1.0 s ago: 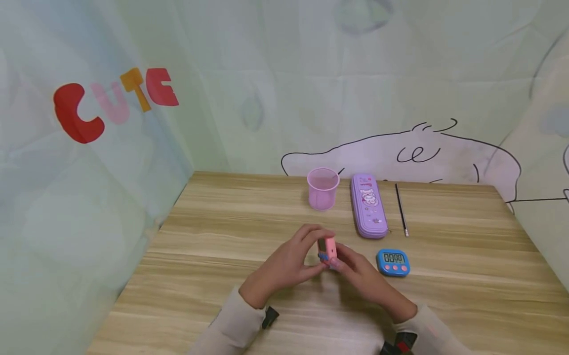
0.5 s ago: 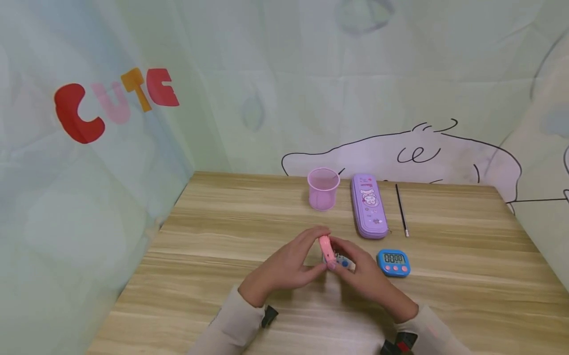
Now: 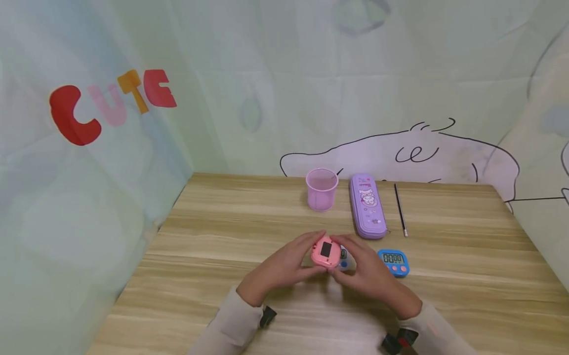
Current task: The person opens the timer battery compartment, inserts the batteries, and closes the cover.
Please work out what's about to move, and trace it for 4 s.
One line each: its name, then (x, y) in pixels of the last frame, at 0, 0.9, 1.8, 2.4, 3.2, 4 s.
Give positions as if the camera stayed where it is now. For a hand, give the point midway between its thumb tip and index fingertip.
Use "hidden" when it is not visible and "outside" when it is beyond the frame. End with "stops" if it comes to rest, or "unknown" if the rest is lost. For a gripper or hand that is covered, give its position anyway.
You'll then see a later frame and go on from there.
pink battery cover: (335, 255) (338, 252) hidden hidden (346, 252) (346, 252)
left hand: (315, 248) (319, 257) (325, 262) stops

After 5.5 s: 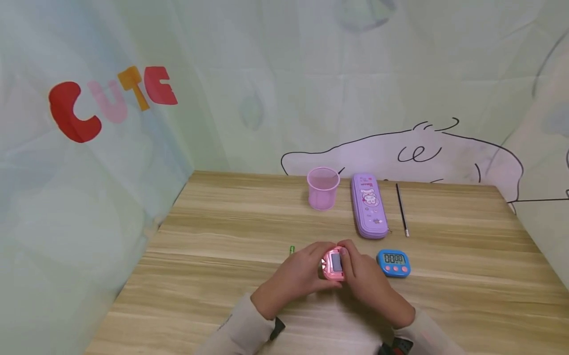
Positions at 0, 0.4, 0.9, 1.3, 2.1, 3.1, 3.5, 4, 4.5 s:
pink digital timer: (334, 264) (334, 264) (334, 264) (335, 262) (336, 262) (330, 252) (320, 241) (313, 234) (300, 224)
pink battery cover: hidden hidden hidden hidden (345, 261) (347, 253) (336, 262) (323, 292) (323, 295)
left hand: (328, 263) (328, 264) (328, 263) (328, 262) (328, 261) (320, 250) (310, 242) (304, 234) (292, 224)
right hand: (326, 247) (327, 246) (326, 248) (327, 246) (329, 246) (334, 241) (327, 253) (310, 282) (310, 286)

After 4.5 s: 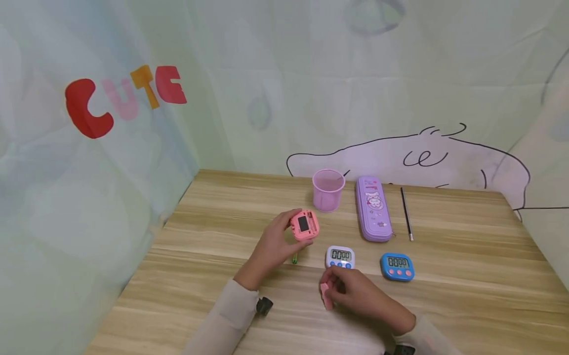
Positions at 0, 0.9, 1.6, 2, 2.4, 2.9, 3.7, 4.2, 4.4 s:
pink digital timer: (305, 225) (290, 222) (288, 224) (285, 223) stops
left hand: (297, 225) (282, 221) (281, 224) (277, 222) stops
right hand: (313, 286) (311, 289) (305, 279) (288, 261) (283, 257) (281, 255) (289, 261) stops

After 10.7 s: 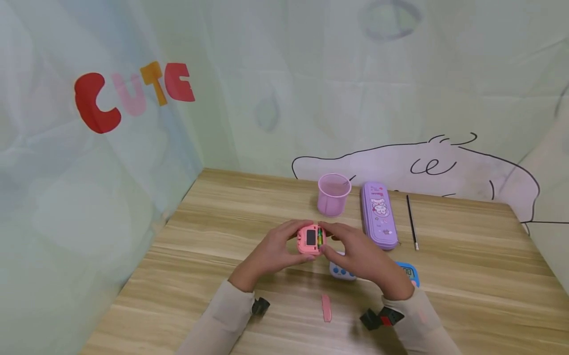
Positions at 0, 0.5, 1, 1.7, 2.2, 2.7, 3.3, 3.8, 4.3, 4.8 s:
pink digital timer: (311, 240) (311, 239) (312, 240) (313, 243) (315, 245) (310, 251) (316, 270) stops
pink battery cover: (326, 308) (326, 308) (326, 308) (326, 308) (326, 308) (326, 308) (326, 308) (328, 306) (331, 308) (349, 280)
green battery: (320, 238) (320, 237) (321, 238) (323, 239) (325, 241) (320, 251) (326, 271) (329, 276) (331, 275) (331, 270)
left hand: (304, 238) (304, 239) (304, 239) (306, 242) (307, 243) (303, 250) (307, 269) (312, 273) stops
right hand: (308, 234) (308, 234) (307, 234) (308, 235) (310, 235) (322, 267) (316, 299) (315, 296) (316, 304) (333, 272)

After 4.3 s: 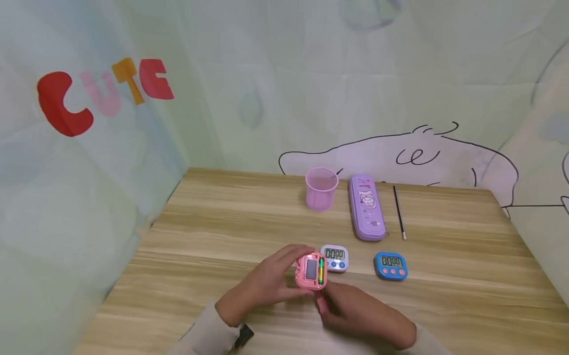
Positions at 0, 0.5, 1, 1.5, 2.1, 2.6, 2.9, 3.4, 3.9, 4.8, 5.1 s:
pink digital timer: (311, 271) (310, 268) (316, 273) (318, 277) (320, 279) (318, 279) stops
pink battery cover: (322, 304) (339, 276) (335, 276) (332, 278) (332, 280) (331, 279) stops
right hand: (308, 300) (323, 268) (325, 270) (324, 270) (324, 274) (321, 271) stops

